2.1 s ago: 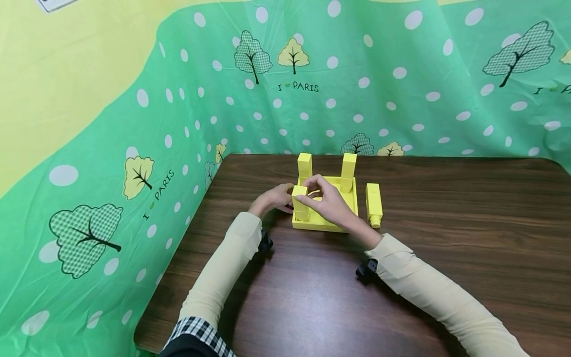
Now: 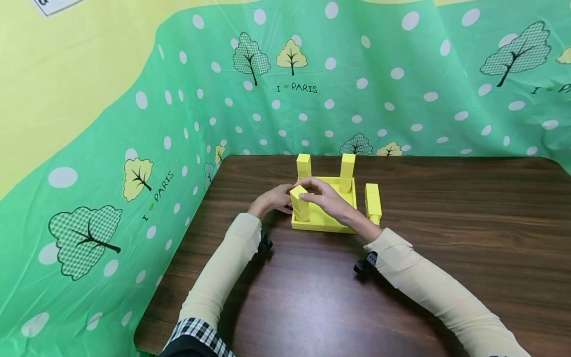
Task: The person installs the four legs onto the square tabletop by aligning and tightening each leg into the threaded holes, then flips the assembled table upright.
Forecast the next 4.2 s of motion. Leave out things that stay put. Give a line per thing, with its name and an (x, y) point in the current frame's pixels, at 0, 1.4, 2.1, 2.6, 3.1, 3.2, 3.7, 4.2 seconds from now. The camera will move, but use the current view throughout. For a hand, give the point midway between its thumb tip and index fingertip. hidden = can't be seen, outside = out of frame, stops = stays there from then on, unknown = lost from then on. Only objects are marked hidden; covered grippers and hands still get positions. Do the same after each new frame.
right hand: (305, 191) (306, 193) (307, 194) (307, 194) (308, 192) (311, 188) (336, 166) (363, 158)

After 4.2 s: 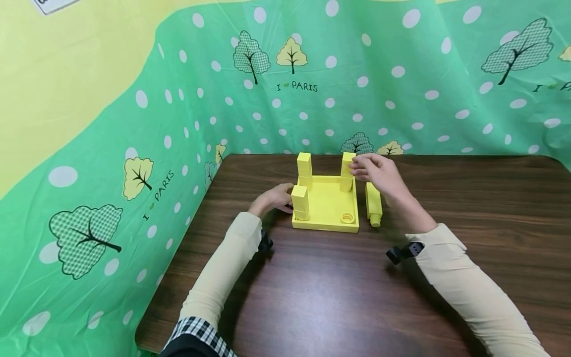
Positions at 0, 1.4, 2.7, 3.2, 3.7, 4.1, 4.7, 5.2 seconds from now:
yellow square table leg: (374, 203) (374, 203) (377, 203) (379, 204) (378, 199) (376, 194) (373, 190) (365, 188)
right hand: (364, 157) (394, 173) (384, 188) (387, 185) (388, 180) (386, 174) (384, 167) (378, 167)

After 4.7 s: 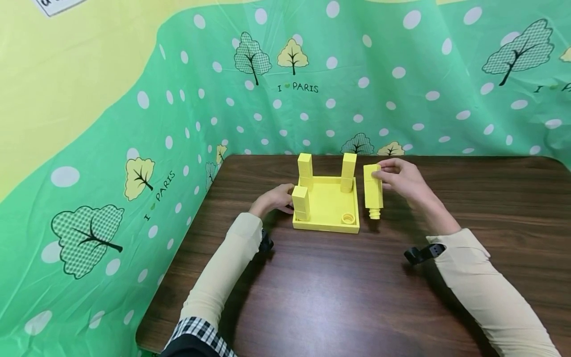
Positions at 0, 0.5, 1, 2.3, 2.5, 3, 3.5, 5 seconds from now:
yellow square table leg: (373, 190) (365, 189) (360, 188) (351, 201) stops
right hand: (385, 168) (379, 167) (374, 170) (365, 188) (365, 190) (369, 184) (360, 185) (367, 178)

